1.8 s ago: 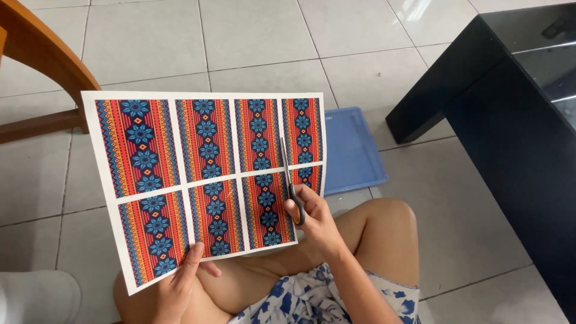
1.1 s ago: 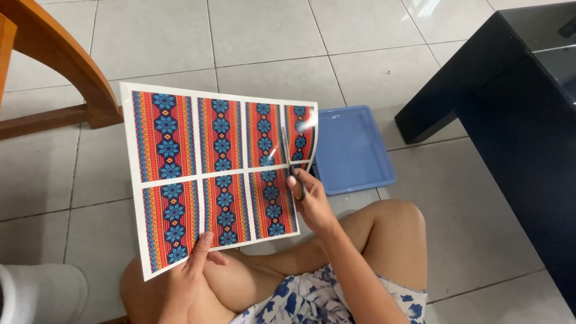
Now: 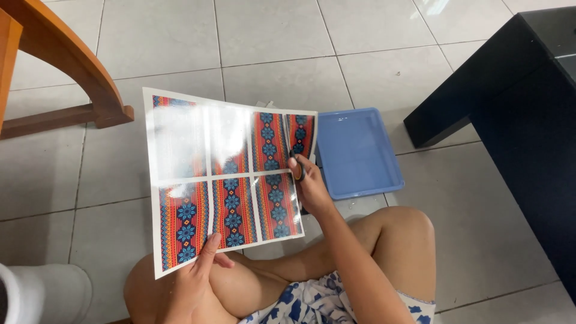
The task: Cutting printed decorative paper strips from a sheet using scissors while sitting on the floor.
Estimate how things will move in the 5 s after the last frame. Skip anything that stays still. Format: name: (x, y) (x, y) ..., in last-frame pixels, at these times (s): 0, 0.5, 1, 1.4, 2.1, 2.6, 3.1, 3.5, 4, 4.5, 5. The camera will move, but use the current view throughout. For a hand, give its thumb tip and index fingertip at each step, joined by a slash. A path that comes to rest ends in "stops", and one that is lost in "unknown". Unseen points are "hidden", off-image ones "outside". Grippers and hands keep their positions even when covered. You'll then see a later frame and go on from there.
black and orange scissors: (292, 154) (286, 143) (280, 145) (277, 142) (353, 167) (341, 175) (321, 183) stops
large patterned paper sheet: (232, 176) (228, 176) (226, 175) (200, 166) hidden hidden hidden hidden hidden hidden hidden
two-panel patterned paper strip: hidden hidden (290, 182) (290, 182) (290, 182) (291, 180) (294, 174) (250, 153) (243, 159) stops
left hand: (217, 238)/(211, 227) (215, 237)/(213, 229) (214, 235)/(215, 231) (197, 221)/(187, 202) outside (282, 188)/(272, 197) (279, 184)/(278, 184) (238, 167)/(237, 162) (225, 166)/(227, 164) stops
right hand: (289, 161)/(284, 164) (284, 151)/(275, 154) (275, 152)/(283, 160) (280, 146)/(271, 157) (357, 169)/(342, 174) (334, 180)/(332, 183) (307, 199)/(314, 183) (316, 191)/(312, 188) stops

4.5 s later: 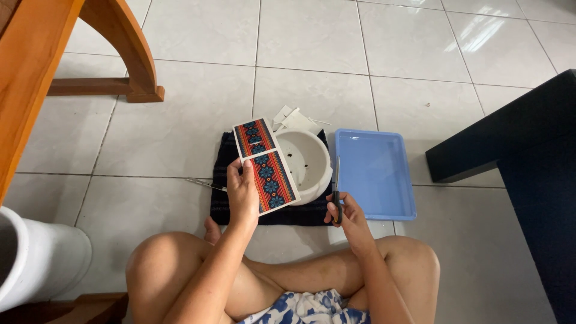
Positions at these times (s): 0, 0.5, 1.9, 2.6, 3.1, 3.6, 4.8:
black and orange scissors: (337, 193) (336, 193) (311, 217) (310, 216) (312, 215) (312, 214) (322, 213)
two-panel patterned paper strip: (261, 155) (262, 157) (259, 144) (272, 151) (271, 151) (268, 149) (293, 161)
left hand: (246, 161)/(246, 159) (247, 161)/(248, 160) (251, 158)/(242, 148) (263, 162)/(255, 151) (263, 161)/(254, 149) (258, 161)/(249, 148) (281, 170)/(276, 160)
right hand: (331, 202)/(328, 200) (330, 203)/(327, 200) (314, 233)/(302, 223) (311, 233)/(302, 224) (313, 235)/(304, 226) (311, 233)/(306, 226) (319, 227)/(317, 212)

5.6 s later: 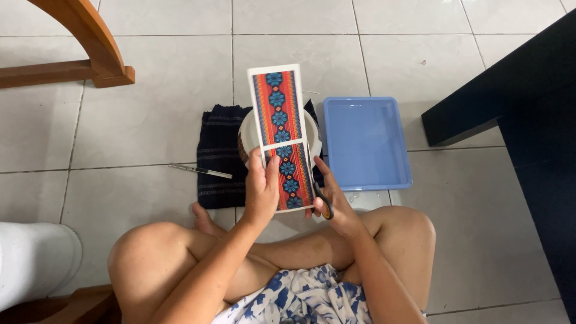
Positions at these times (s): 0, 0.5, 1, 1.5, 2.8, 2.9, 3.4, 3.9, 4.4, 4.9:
black and orange scissors: (315, 186) (312, 183) (319, 181) (303, 189) (315, 183) (319, 181) (327, 178) (329, 174) (334, 169) (340, 164)
two-panel patterned paper strip: (283, 144) (281, 144) (289, 149) (273, 161) (292, 173) (297, 178) (302, 183) (305, 185) (308, 190) (312, 194)
left hand: (271, 155)/(273, 148) (274, 156)/(275, 153) (285, 158)/(285, 155) (253, 150)/(261, 157) (278, 159)/(284, 168) (282, 161)/(287, 172) (290, 166)/(290, 175) (294, 169)/(293, 178) (298, 172)/(297, 181) (306, 175)/(304, 186)
right hand: (313, 202)/(313, 160) (309, 199)/(317, 155) (311, 193)/(320, 147) (299, 209)/(308, 160) (309, 195)/(318, 155) (309, 194)/(319, 153) (322, 190)/(326, 151) (319, 184)/(331, 144) (328, 177)/(338, 136) (340, 174)/(341, 143)

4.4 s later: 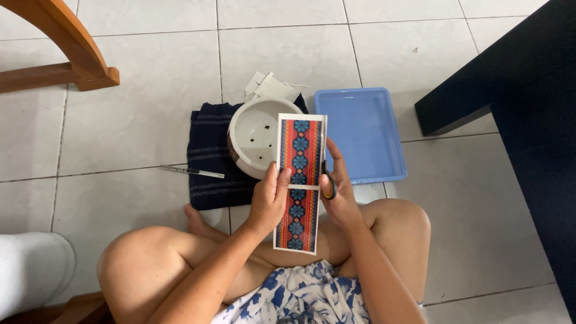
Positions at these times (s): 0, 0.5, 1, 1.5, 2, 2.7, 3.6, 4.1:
black and orange scissors: (324, 165) (331, 158) (338, 150) (307, 164) (294, 177) stops
two-panel patterned paper strip: (300, 186) (303, 191) (309, 182) (236, 121) (215, 157) (224, 161) stops
thin white paper trimming: hidden hidden hidden (293, 195) (288, 195) (283, 204) (286, 205) (282, 202)
left hand: (288, 169)/(288, 178) (296, 171)/(295, 183) (299, 179)/(302, 178) (268, 152)/(279, 144) (264, 142)/(271, 141) (270, 147)/(280, 148) (274, 148)/(286, 150) (274, 147)/(287, 149)
right hand: (318, 173)/(327, 131) (331, 169)/(331, 137) (335, 164)/(340, 139) (302, 176)/(310, 144) (296, 193)/(293, 159) (298, 192)/(294, 158) (298, 191)/(296, 156) (297, 193)/(302, 152)

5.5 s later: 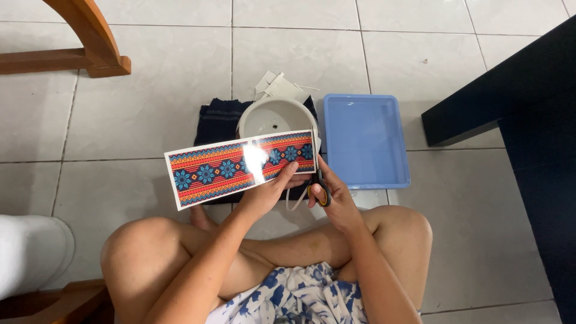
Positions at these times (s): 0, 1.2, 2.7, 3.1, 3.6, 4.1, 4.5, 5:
black and orange scissors: (319, 172) (318, 13) (356, 164) (339, 161) (305, 175) (309, 175) stops
two-panel patterned paper strip: (252, 163) (194, 107) (298, 149) (269, 158) (232, 145) (241, 145) stops
thin white paper trimming: (292, 208) (282, 67) hidden hidden hidden hidden hidden hidden
left hand: (300, 160)/(310, 160) (216, 125)/(221, 104) (298, 197)/(307, 162) (306, 172)/(303, 163) (276, 139)/(283, 137) (281, 142)/(293, 144) stops
right hand: (313, 186)/(317, 155) (310, 18)/(323, 4) (337, 161)/(339, 157) (314, 169)/(321, 159) (298, 188)/(293, 176) (304, 188)/(294, 176) (306, 185)/(295, 177) (303, 187)/(297, 181)

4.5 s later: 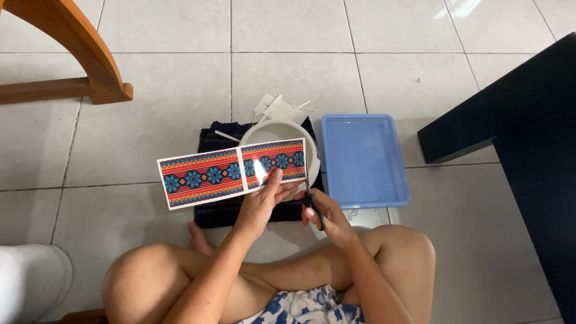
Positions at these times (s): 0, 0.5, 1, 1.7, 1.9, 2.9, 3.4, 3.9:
black and orange scissors: (309, 195) (307, 192) (312, 191) (317, 188) (315, 187) (328, 131) (301, 102) (309, 102)
two-panel patterned paper strip: (242, 170) (239, 170) (248, 172) (255, 172) (252, 171) (253, 158) (239, 122) (254, 123)
left hand: (282, 166)/(295, 168) (280, 164)/(294, 166) (287, 170)/(299, 169) (294, 175)/(303, 172) (292, 173)/(300, 170) (282, 179)/(275, 162) (246, 156)/(234, 135) (252, 156)/(249, 136)
right hand: (304, 207)/(294, 198) (302, 208)/(296, 202) (307, 205)/(302, 198) (311, 201)/(322, 167) (308, 200)/(323, 164) (320, 142)/(326, 120) (288, 95)/(299, 99) (287, 114)/(296, 112)

